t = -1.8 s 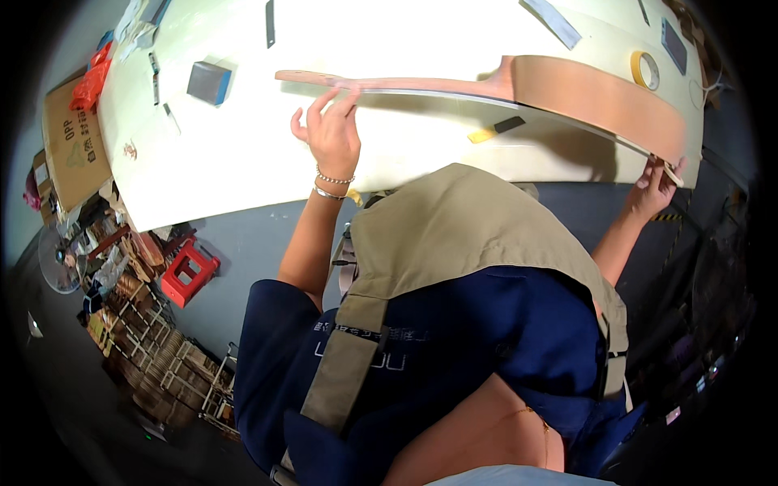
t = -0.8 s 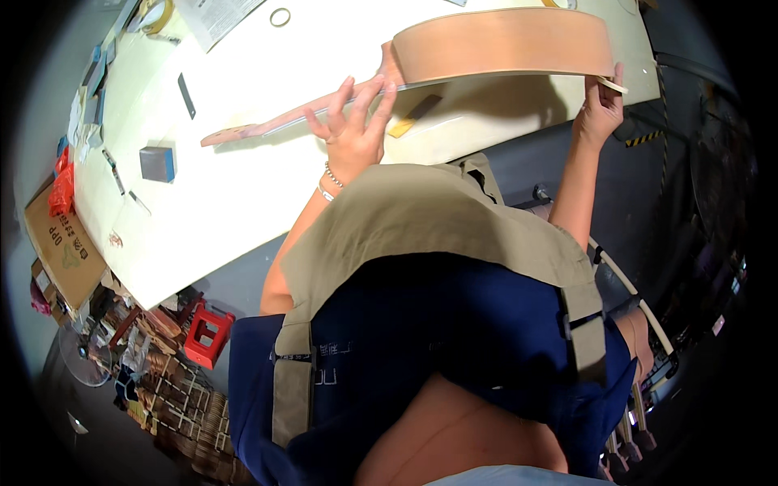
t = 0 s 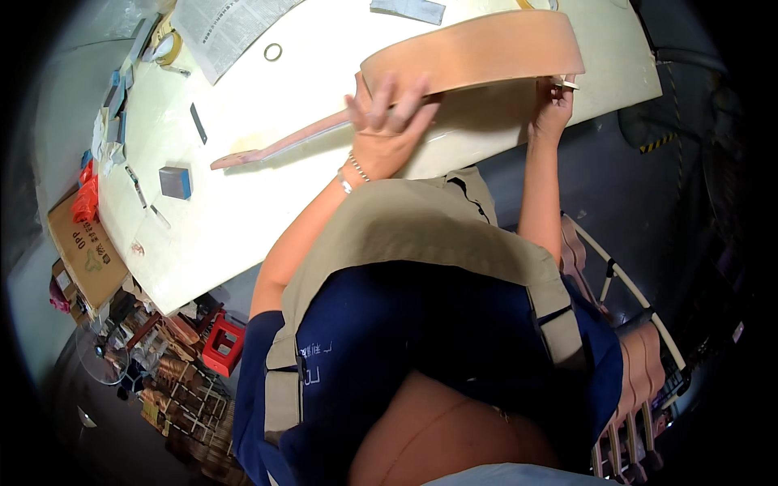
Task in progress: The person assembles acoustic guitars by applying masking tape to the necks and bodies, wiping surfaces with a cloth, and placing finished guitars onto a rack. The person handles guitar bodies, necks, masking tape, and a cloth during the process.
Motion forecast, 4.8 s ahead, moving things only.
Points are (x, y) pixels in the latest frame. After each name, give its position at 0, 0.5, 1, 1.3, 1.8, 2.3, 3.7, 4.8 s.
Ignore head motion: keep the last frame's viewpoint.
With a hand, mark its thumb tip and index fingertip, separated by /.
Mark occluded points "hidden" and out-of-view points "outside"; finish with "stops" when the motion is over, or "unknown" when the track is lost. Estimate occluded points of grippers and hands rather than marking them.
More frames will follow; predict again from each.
small wooden guitar with dark headstock: (395, 70) outside (98, 273) (119, 245) (116, 254) (116, 262) (120, 229) (290, 141)
small roll of narrow white tape: (565, 84) (652, 60) (548, 1) (539, 9) (607, 27) hidden (264, 144) (397, 119)
right hand: (544, 77)/(569, 68) (567, 26)/(668, 31) unknown

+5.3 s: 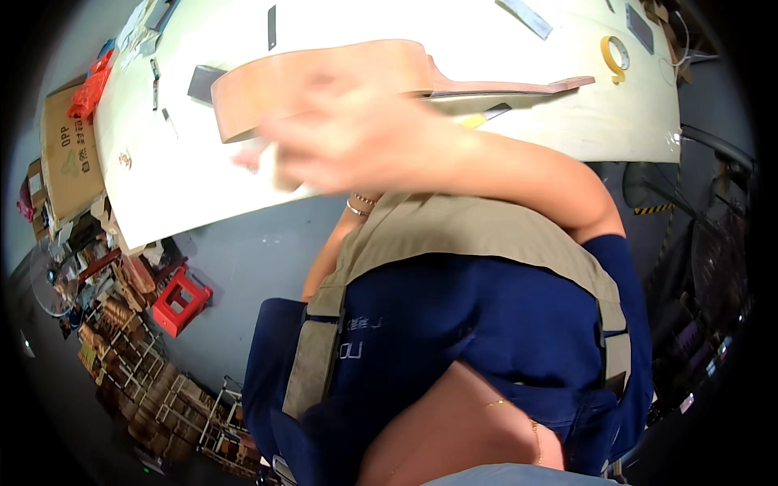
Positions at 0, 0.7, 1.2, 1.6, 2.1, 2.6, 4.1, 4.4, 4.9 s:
small wooden guitar with dark headstock: (391, 64) (394, 68) (384, 69) (375, 76) (362, 84) (352, 94) (331, 93) (306, 99) (324, 94)
small roll of narrow white tape: (274, 168) (539, 100) (523, 96) (606, 105) (594, 100) (592, 101) (616, 154) (615, 131) (615, 131)
left hand: (392, 124)/(385, 107) (397, 124)/(388, 108) (373, 120)/(380, 109) (365, 121)/(373, 110) (392, 125)/(404, 104) (418, 132)/(435, 96) (518, 102)/(510, 78) (464, 100)/(455, 81) (505, 107)/(501, 84)
right hand: (302, 154)/(294, 144) (494, 96)/(545, 56) (484, 93)/(526, 59) (591, 94)/(607, 84) (575, 90)/(591, 78) (570, 91)/(587, 78) (602, 143)/(608, 141) (574, 110)/(596, 77) (500, 107)/(524, 64)

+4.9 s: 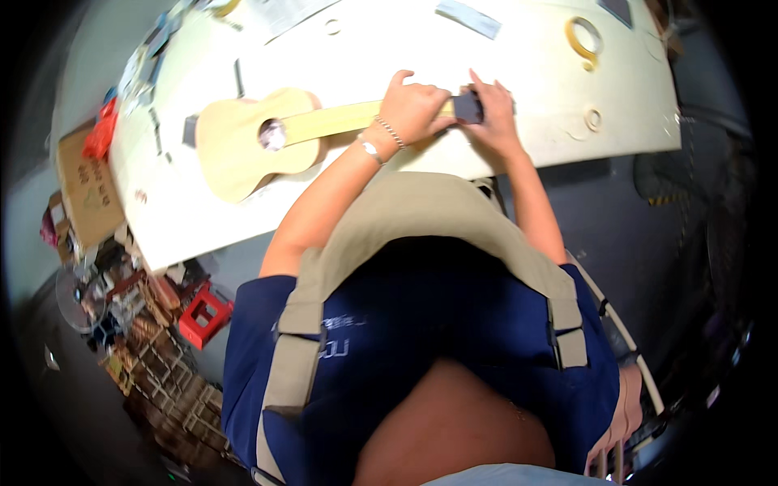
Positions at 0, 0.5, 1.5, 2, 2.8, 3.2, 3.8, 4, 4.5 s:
small wooden guitar with dark headstock: (298, 128) (312, 122) (495, 268) outside (444, 468) (444, 468) hidden hidden hidden
small wooden guitar with reddish headstock: hidden hidden outside outside (376, 481) outside (435, 204) (349, 121) (318, 107)
left hand: (453, 120)/(446, 97) (299, 139)/(290, 115) (359, 235)/(385, 194) (416, 306)/(463, 304) (422, 289)/(468, 281) (402, 292)/(438, 297) (321, 142)/(318, 94) (247, 138)/(242, 120) (402, 42)/(396, 18)
right hand: (455, 119)/(470, 71) (460, 122)/(471, 71) (534, 426)/(576, 427) outside outside outside (618, 382)/(615, 348) (497, 117)/(467, 110) (563, 41)/(568, 39)

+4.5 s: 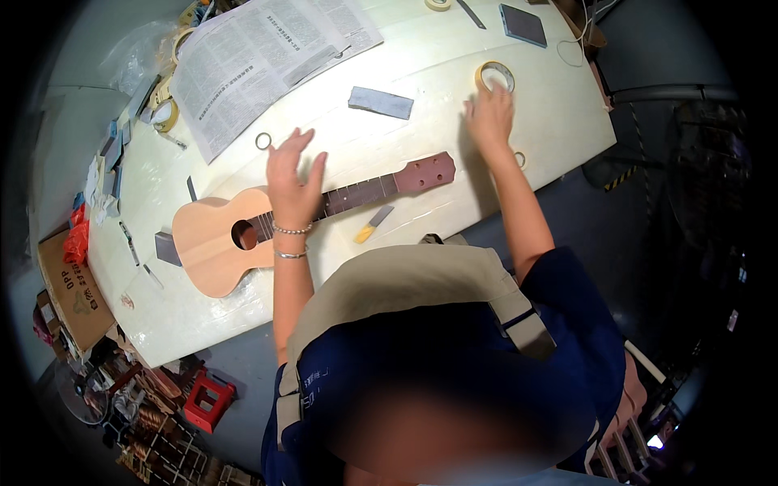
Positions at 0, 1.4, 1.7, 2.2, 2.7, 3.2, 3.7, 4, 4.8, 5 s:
roll of yellow masking tape: (495, 79) (478, 159) (477, 159) (467, 163) (460, 156) (458, 158) (452, 189) (439, 181) (467, 154) (468, 153)
blade with yellow taped handle: (373, 224) (373, 224) (373, 224) (373, 224) (379, 205) (385, 185) (383, 183) (381, 191) (378, 212) (378, 212)
left hand: (323, 155)/(313, 133) (249, 222)/(220, 213) (249, 222)/(216, 214) (279, 232)/(251, 210) (389, 225)/(384, 211) (391, 192)/(372, 165) (387, 198)/(377, 169) (396, 207)/(382, 186) (257, 226)/(251, 228) (254, 225)/(233, 222)
right hand: (474, 94)/(479, 89) (444, 159)/(489, 126) (443, 162)/(485, 129) (435, 162)/(477, 129) (426, 153)/(442, 128) (421, 157)/(430, 132) (404, 205)/(405, 187) (412, 192)/(430, 151) (433, 157)/(476, 115) (435, 157)/(475, 119)

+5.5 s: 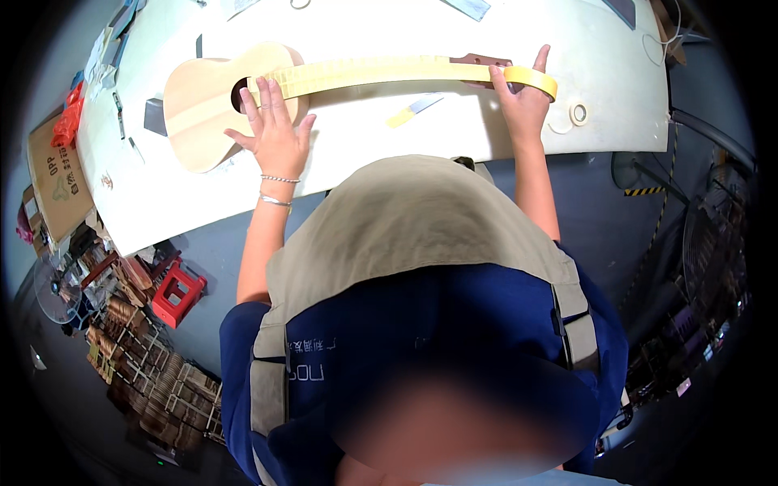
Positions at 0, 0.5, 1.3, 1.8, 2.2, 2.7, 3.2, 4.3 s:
small wooden guitar with reddish headstock: (289, 83) (289, 83) (289, 83) (289, 83) (289, 83) (285, 80) (259, 102) (284, 86)
roll of yellow masking tape: (531, 83) (526, 78) (525, 79) (517, 84) (571, 36) stops
blade with yellow taped handle: (415, 111) (420, 101) (433, 80) (432, 80) (430, 97) (427, 118) stops
gray-blue sandpaper strip: (469, 6) (469, 6) (469, 6) (469, 6) (469, 6) outside (267, 94) outside
left hand: (317, 114)/(278, 81) (421, 118)/(413, 104) (438, 86)/(422, 53) (436, 88)/(430, 57) (484, 98)/(489, 53) (225, 99)/(195, 93) (242, 94)/(206, 92) (259, 80)/(262, 84)
right hand: (489, 69)/(544, 51) (488, 62)/(509, 47) (485, 65)/(500, 46) (478, 82)/(476, 64) (470, 50)/(468, 31) outside (277, 102)/(266, 94) (424, 31)/(426, 5)

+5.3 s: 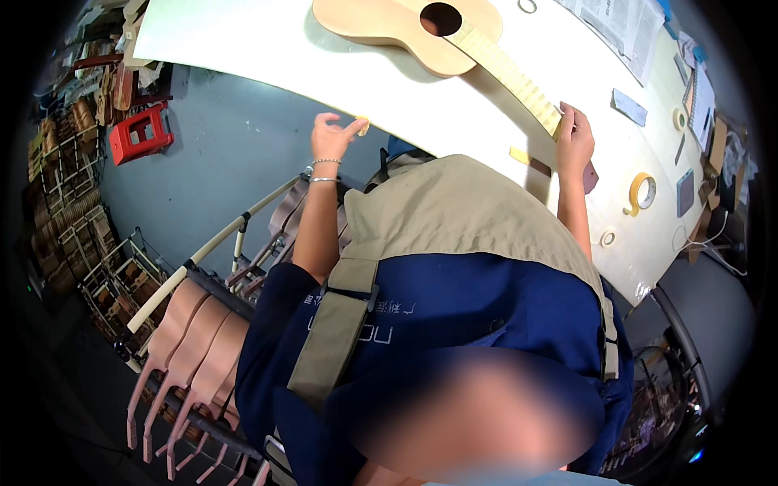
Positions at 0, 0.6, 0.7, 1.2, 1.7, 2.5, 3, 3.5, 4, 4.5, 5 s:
small wooden guitar with reddish headstock: (474, 43) (496, 61) (493, 62) (490, 59) (478, 48) (478, 48) (478, 48) (463, 47) stops
newspaper sheet: (614, 30) outside outside outside outside (536, 128) (410, 29) (427, 25) (442, 19) stops
left hand: (355, 120)/(336, 122) (579, 25)/(587, 10) (577, 27)/(580, 13) (592, 24)/(584, 19) outside (512, 168)/(546, 94) (409, 20)/outside (431, 22)/outside (431, 30)/(452, 3) (417, 4)/(425, 1) (442, 16)/(442, 14)
right hand: (569, 111)/(563, 106) (560, 116)/(557, 114) (558, 117)/(555, 116) (557, 113)/(556, 111) (596, 40)/(602, 33) (531, 115)/(511, 98) (562, 85)/(563, 80) (541, 83)/(538, 83) stops

